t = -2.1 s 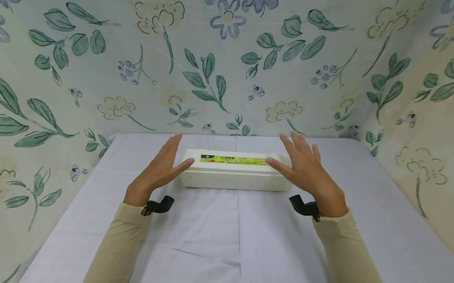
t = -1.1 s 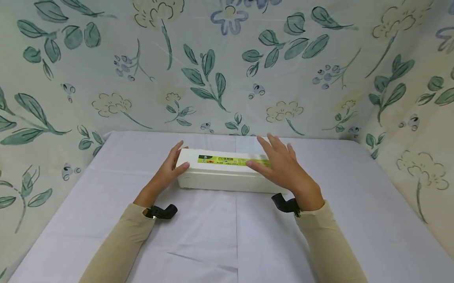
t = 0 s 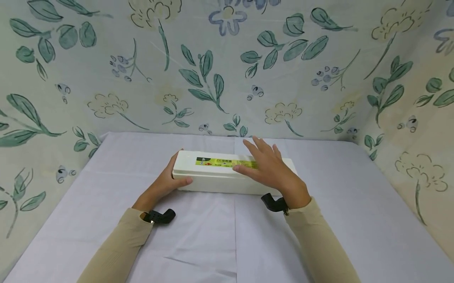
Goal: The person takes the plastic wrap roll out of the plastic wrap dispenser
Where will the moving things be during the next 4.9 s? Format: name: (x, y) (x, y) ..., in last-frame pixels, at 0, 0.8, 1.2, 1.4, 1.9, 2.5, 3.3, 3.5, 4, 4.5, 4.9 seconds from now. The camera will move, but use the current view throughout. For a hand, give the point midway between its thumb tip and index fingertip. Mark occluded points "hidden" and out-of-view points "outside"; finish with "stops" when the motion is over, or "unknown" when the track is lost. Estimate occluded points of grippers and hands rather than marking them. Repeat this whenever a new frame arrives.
right hand: (243, 155) (235, 162) (233, 166) (233, 168) stops

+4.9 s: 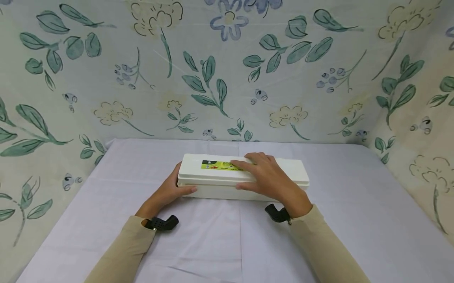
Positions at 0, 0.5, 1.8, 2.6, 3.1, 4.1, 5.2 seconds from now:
white dispenser lid with yellow-green label: (243, 167) (247, 168) (276, 165) (289, 160) (296, 158) (309, 155) (321, 157)
right hand: (237, 175) (241, 175) (270, 169) (283, 163) (290, 160) (303, 156) (313, 155)

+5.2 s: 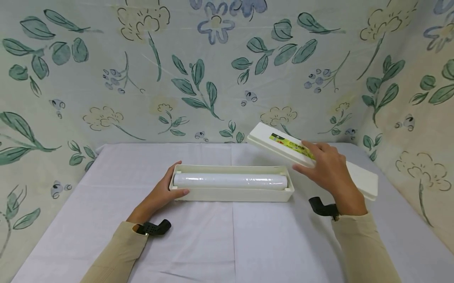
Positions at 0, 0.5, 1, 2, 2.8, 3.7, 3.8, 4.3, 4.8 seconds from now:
white dispenser lid with yellow-green label: (310, 156) (314, 157) (320, 158) (329, 160) (337, 162) (343, 164) (342, 164) (345, 167) (346, 168)
right hand: (303, 154) (306, 156) (312, 156) (320, 156) (328, 157) (333, 159) (333, 159) (334, 162) (336, 164)

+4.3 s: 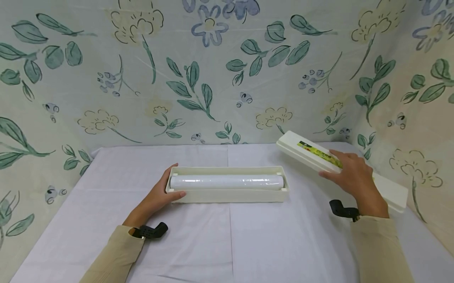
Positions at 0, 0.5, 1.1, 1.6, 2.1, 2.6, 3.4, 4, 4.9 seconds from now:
white dispenser lid with yellow-green label: (339, 166) (341, 167) (341, 170) (343, 174) (344, 176) (346, 180) stops
right hand: (329, 161) (331, 164) (333, 167) (334, 170) (336, 172) (339, 173) stops

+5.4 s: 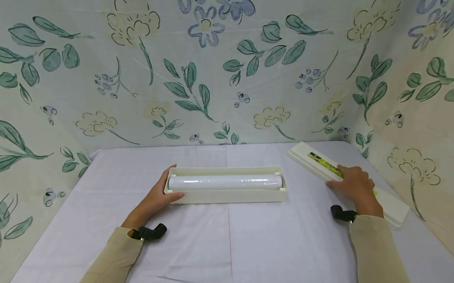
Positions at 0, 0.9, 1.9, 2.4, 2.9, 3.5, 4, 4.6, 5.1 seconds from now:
right hand: (338, 175) (337, 170) (339, 171) (338, 169) (336, 165) (328, 158) (321, 154) (314, 153) (311, 153)

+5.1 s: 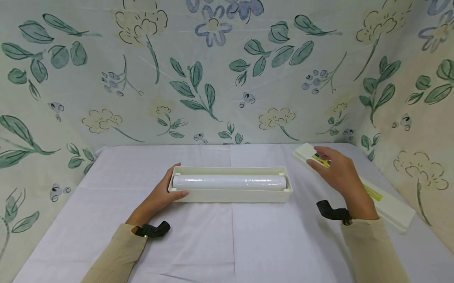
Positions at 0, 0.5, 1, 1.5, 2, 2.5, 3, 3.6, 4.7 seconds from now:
right hand: (316, 154) (313, 155) (311, 154) (308, 155) (307, 155) (303, 157) (297, 159) (292, 161) (283, 165)

